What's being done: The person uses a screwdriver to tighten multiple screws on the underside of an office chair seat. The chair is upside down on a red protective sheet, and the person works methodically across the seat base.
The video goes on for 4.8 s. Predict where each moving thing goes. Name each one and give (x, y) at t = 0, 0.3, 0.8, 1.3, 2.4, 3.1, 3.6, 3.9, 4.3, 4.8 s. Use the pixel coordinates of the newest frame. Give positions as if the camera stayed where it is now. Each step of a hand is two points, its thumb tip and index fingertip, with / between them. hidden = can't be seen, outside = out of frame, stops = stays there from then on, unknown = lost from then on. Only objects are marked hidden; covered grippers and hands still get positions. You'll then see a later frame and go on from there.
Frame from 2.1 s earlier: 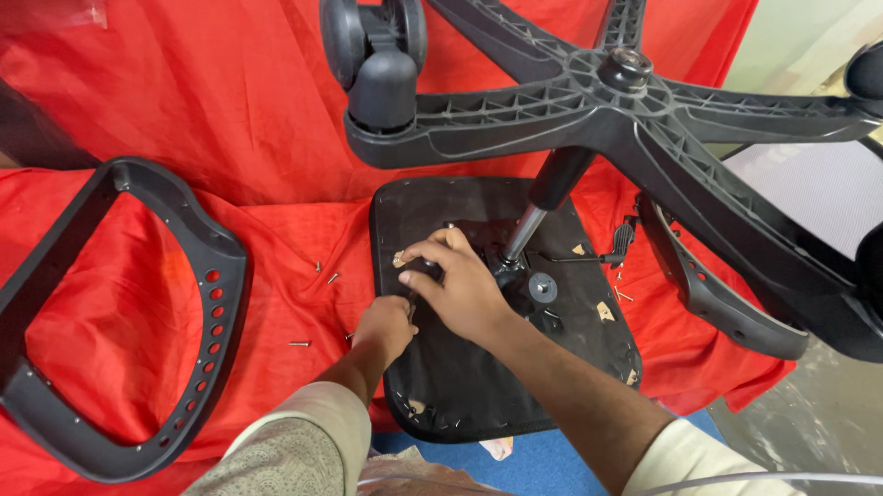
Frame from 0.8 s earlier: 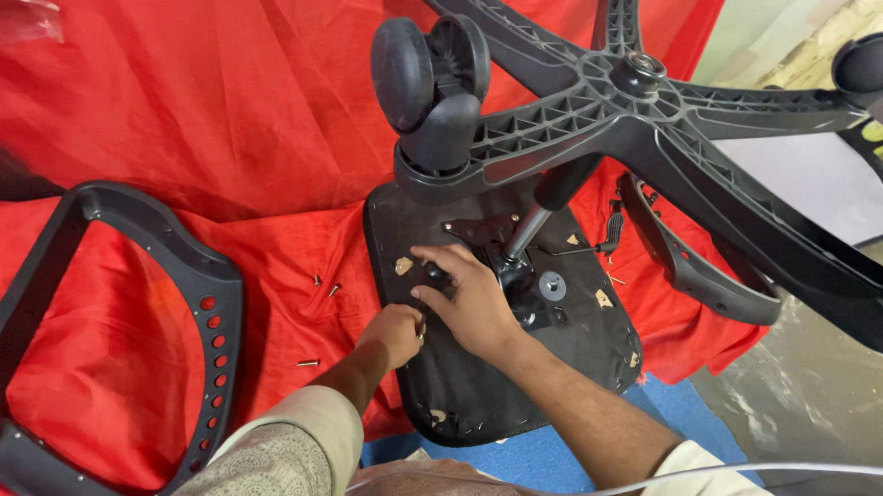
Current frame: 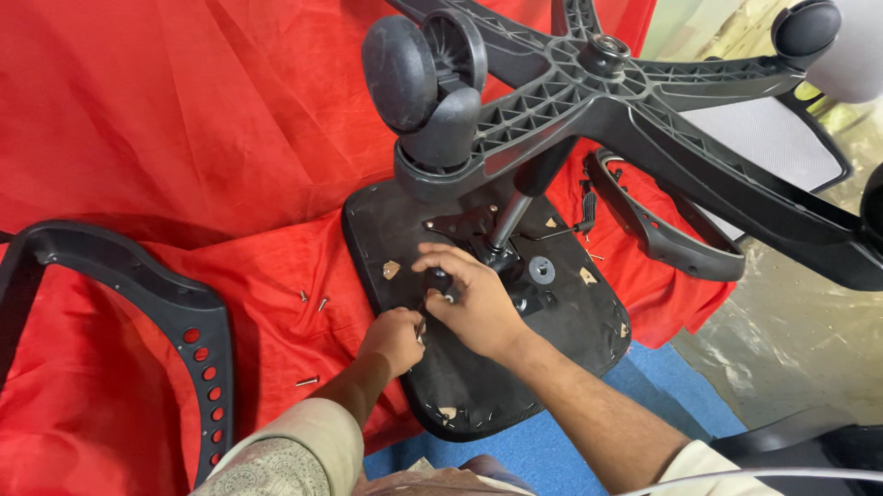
black-handled screwdriver: (435, 285) (431, 292) (434, 293) (432, 304) (423, 322) (458, 266) (444, 273) (438, 273) (437, 280) (431, 284)
left hand: (420, 340)/(419, 335) (423, 340)/(419, 336) (413, 339)/(418, 333) (416, 323)/(416, 330) (413, 342)/(408, 329) (416, 332)/(411, 327) (415, 322)/(410, 311) (414, 321)/(412, 310) (417, 325)/(414, 314) (418, 331)/(409, 326)
right hand: (429, 301)/(415, 267) (415, 306)/(406, 275) (413, 314)/(414, 286) (415, 326)/(416, 292) (411, 338)/(399, 315) (448, 282)/(452, 247) (449, 275)/(446, 240) (441, 281)/(433, 245) (428, 291)/(425, 260) (424, 302)/(412, 268)

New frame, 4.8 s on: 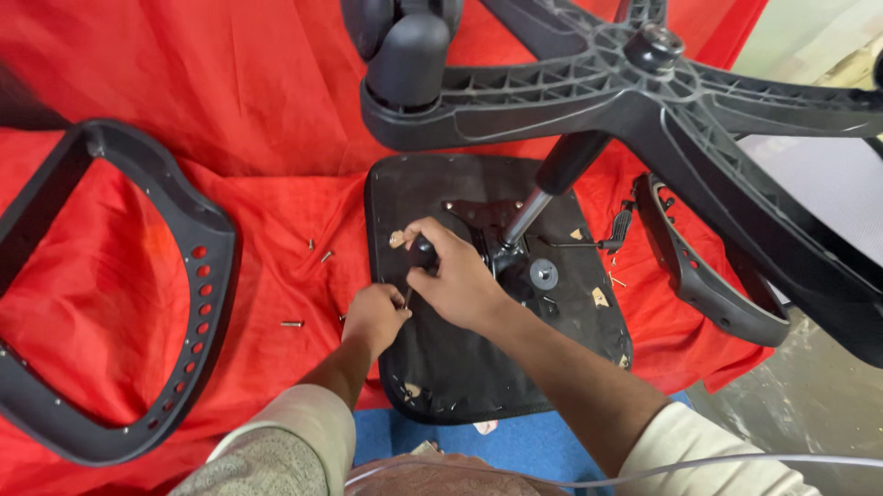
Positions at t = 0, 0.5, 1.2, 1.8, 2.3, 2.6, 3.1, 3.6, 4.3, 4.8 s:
black-handled screwdriver: (421, 260) (406, 263) (405, 267) (409, 277) (442, 254) (457, 247) (443, 253) (439, 253) (436, 253) (429, 258)
right hand: (410, 276)/(407, 240) (398, 279)/(395, 251) (393, 280)/(389, 250) (405, 292)/(399, 270) (432, 255)/(443, 232) (450, 244)/(463, 222) (435, 251)/(447, 230) (426, 250)/(444, 232) (423, 249)/(441, 237) (427, 272)/(425, 253)

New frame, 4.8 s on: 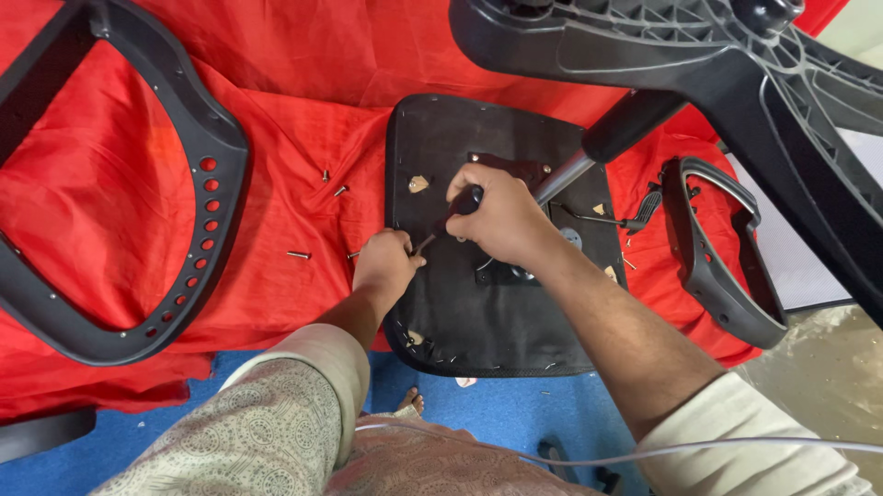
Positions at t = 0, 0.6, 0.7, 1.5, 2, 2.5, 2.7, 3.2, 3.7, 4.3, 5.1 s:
black-handled screwdriver: (457, 209) (449, 217) (447, 211) (452, 219) (448, 226) (462, 226) (462, 220) (457, 219) (461, 221) (455, 224) (452, 220)
left hand: (422, 263)/(408, 253) (419, 267)/(415, 261) (421, 268)/(413, 258) (422, 266)/(414, 257) (425, 273)/(419, 261) stops
right hand: (452, 224)/(453, 204) (432, 229)/(452, 175) (429, 229)/(441, 190) (429, 225)/(447, 198) (427, 239)/(435, 207) (447, 237)/(444, 202) (433, 228)/(445, 203) (434, 232)/(445, 198) (447, 233)/(443, 195) (434, 230)/(433, 199) (432, 234)/(432, 197)

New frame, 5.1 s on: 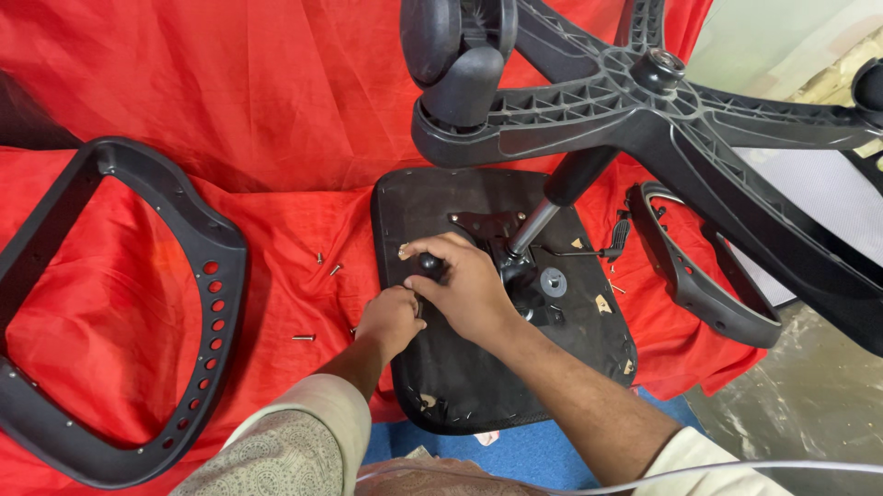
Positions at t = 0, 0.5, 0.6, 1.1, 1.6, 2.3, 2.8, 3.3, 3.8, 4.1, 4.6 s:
right hand: (413, 286)/(407, 254) (405, 287)/(413, 263) (409, 291)/(410, 263) (411, 280)/(408, 255) (416, 285)/(413, 254) (420, 272)/(442, 256) (444, 281)/(436, 253) (437, 273)/(432, 243) (438, 276)/(434, 236) (429, 288)/(423, 254) (416, 277)/(426, 252)

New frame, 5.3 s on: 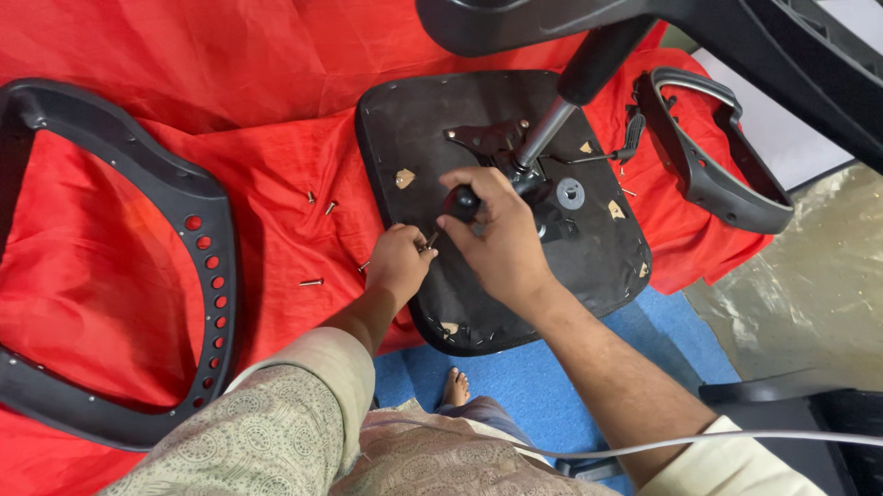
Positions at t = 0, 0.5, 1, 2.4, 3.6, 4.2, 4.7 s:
black-handled screwdriver: (457, 209) (509, 184) (509, 194) (488, 150) (443, 125) (437, 137) (417, 140)
small metal screw: (426, 249) (424, 245) hidden hidden (400, 181) stops
left hand: (435, 252)/(422, 247) (429, 250)/(420, 250) (434, 239)/(421, 242) (382, 220)/(394, 176) (389, 213)/(416, 173) (390, 203)/(405, 179) (401, 193)/(404, 181)
right hand: (444, 223)/(447, 185) (506, 182)/(533, 145) (497, 187)/(522, 155) (485, 136)/(500, 121) (435, 109)/(446, 93) (431, 135)/(447, 110) (416, 154)/(416, 126)

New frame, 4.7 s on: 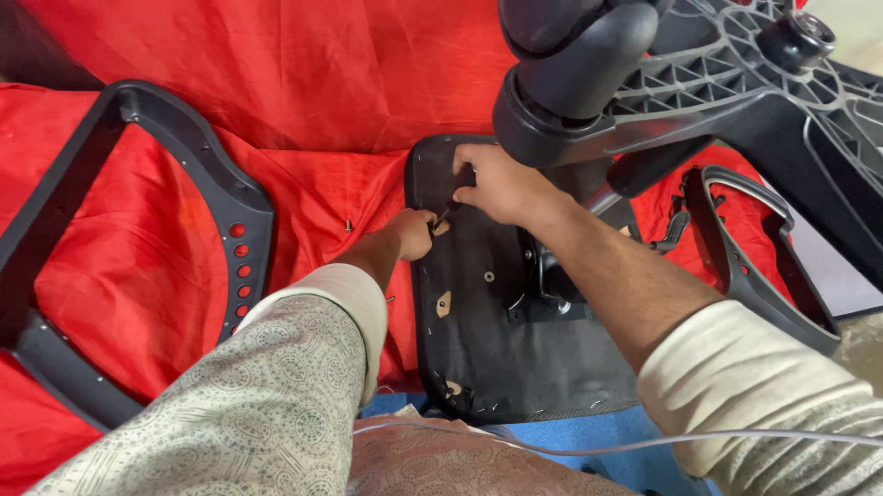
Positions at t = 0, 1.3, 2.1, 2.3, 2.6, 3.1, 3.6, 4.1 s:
left hand: (435, 236)/(440, 227) (419, 239)/(429, 238) (440, 217)/(437, 219) (441, 224)/(441, 224) (442, 231)/(433, 231) (436, 240)/(431, 244) (428, 250)/(433, 250) (427, 254)/(437, 248)
right hand: (458, 198)/(461, 174) (457, 213)/(450, 187) (439, 195)/(461, 165) (441, 200)/(460, 175) (448, 218)/(449, 194) (446, 213)/(467, 178) (440, 204)/(453, 194) (460, 212)/(458, 189)

